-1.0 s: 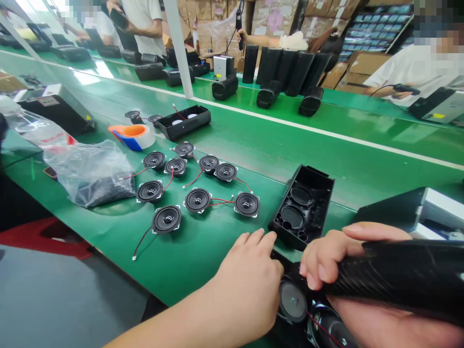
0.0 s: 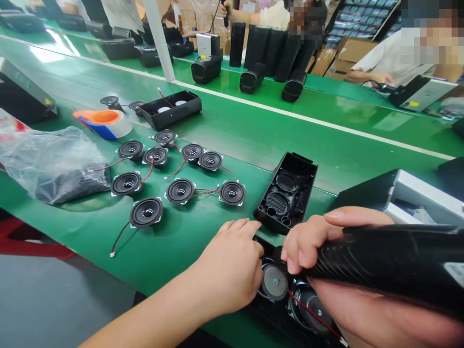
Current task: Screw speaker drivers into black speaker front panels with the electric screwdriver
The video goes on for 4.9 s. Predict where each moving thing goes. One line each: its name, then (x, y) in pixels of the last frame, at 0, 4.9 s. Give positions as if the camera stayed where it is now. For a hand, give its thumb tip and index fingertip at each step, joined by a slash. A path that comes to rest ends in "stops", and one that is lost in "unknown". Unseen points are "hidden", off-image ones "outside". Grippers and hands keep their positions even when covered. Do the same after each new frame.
black electric screwdriver: (392, 266) (375, 229)
left hand: (261, 262)/(257, 270) (266, 312)/(261, 268)

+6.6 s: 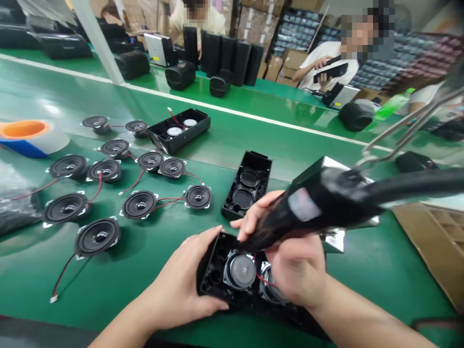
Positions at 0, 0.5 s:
black electric screwdriver: (304, 208) outside
left hand: (227, 305)/(222, 230) (217, 290)/(215, 228)

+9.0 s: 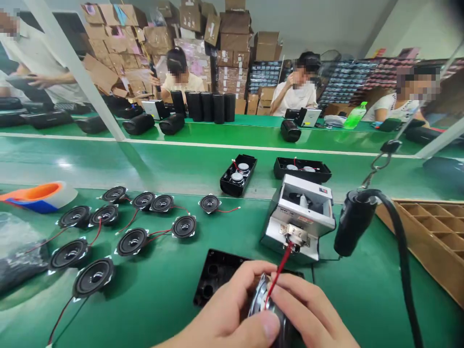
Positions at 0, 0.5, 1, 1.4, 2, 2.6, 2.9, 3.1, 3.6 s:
black speaker front panel: (236, 280) (241, 289) (246, 294) (254, 299) stops
round speaker driver with red wire: (267, 307) (280, 291) (276, 295) (275, 300) (274, 298) (271, 294) stops
round speaker driver with red wire: (210, 204) (210, 204) (210, 204) (213, 207) (160, 262) (159, 312) (208, 299) (241, 294) (241, 291)
left hand: (274, 325)/(276, 266) outside/(235, 263) outside/(216, 247) (223, 216)/(225, 192) (166, 264)/(152, 248) (147, 322)/(172, 301) (196, 305)/(216, 277) (240, 310)/(246, 288) (237, 310)/(243, 286)

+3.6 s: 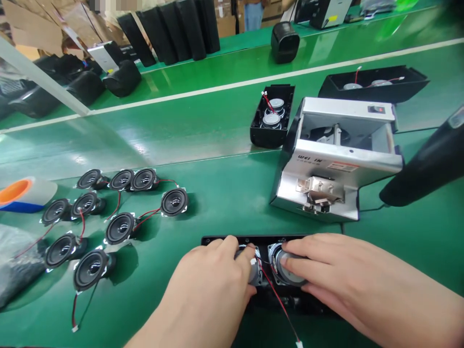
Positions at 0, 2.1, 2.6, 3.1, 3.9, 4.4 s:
black electric screwdriver: (428, 164) hidden hidden hidden (392, 245) hidden
round speaker driver with red wire: (248, 265) (235, 280) hidden hidden hidden hidden
left hand: (245, 285)/(250, 257) (256, 305)/(255, 245) (287, 293)/(282, 257) (287, 290)/(283, 265) (288, 292)/(284, 265) (285, 288)/(285, 262)

